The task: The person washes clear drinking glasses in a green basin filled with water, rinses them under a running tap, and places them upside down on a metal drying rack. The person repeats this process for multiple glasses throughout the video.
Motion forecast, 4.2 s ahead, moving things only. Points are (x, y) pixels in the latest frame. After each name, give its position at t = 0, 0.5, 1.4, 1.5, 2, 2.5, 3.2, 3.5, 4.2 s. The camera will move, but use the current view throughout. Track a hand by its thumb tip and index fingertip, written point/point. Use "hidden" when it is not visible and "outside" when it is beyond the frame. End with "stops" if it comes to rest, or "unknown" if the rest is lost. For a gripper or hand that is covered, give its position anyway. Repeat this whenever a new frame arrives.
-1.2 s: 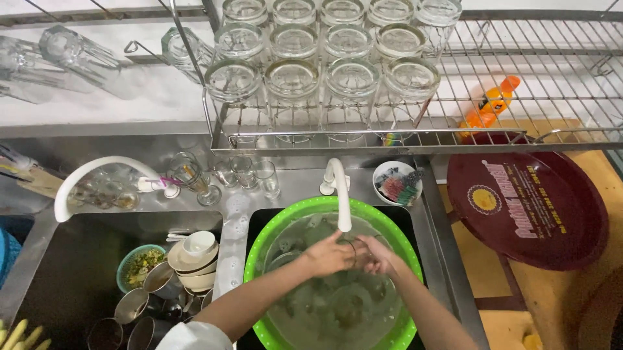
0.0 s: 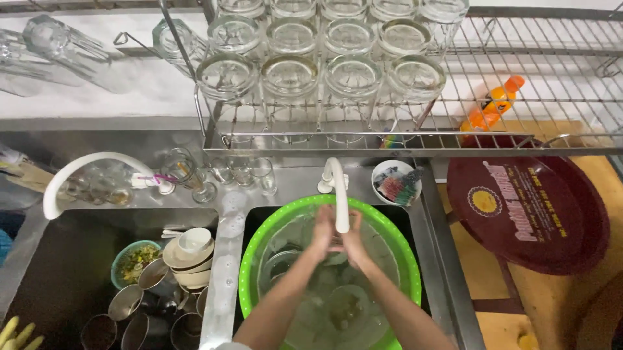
clear drinking glass: (337, 236) (342, 233) (328, 238) (329, 239) (390, 232) (490, 170) (456, 50) (447, 43) (454, 43)
left hand: (331, 209)/(336, 206) (357, 231)/(347, 211) (313, 232)/(318, 230) (308, 235)/(313, 233) (301, 249)/(306, 243) (268, 235)/(274, 226) (262, 224)/(274, 211) (276, 229)/(285, 218) (300, 270)/(312, 258)
right hand: (329, 216)/(344, 208) (349, 207)/(339, 217) (329, 244)/(351, 220) (331, 251)/(354, 223) (390, 268)/(376, 247) (467, 255)/(494, 199) (436, 104)/(473, 26) (427, 76)/(458, 19) (352, 251)/(350, 243)

